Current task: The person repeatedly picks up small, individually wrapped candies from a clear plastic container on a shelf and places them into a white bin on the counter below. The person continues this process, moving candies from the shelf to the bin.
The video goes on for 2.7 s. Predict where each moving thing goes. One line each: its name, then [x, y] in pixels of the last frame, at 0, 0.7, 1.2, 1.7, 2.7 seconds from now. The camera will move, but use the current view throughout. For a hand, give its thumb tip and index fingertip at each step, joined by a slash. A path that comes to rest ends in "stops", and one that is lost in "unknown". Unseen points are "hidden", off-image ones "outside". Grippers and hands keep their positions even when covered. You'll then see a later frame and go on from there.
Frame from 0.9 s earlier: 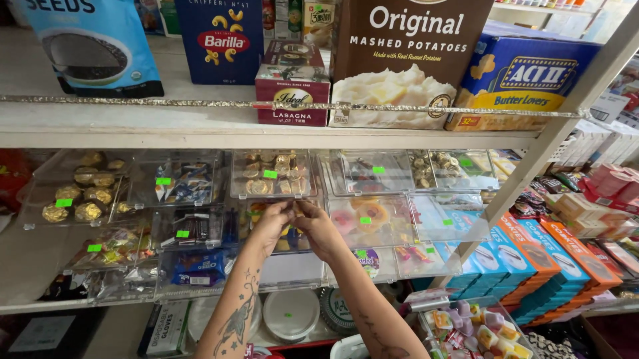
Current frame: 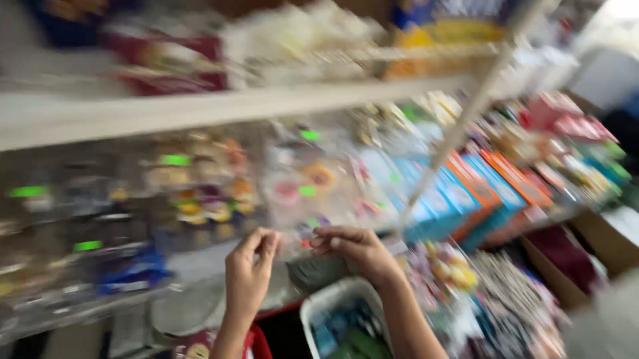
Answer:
small orange-yellow wrapped jelly candy: hidden hidden [407, 270] [329, 238] [242, 181]
left hand: [275, 235]/[277, 232] [405, 267]/[405, 252] [407, 278]/[406, 254] [336, 252]/[323, 223] [238, 188]/[235, 171]
right hand: [334, 243]/[318, 231] [409, 304]/[404, 296] [423, 297]/[418, 285] [338, 252]/[336, 226] [244, 193]/[245, 175]

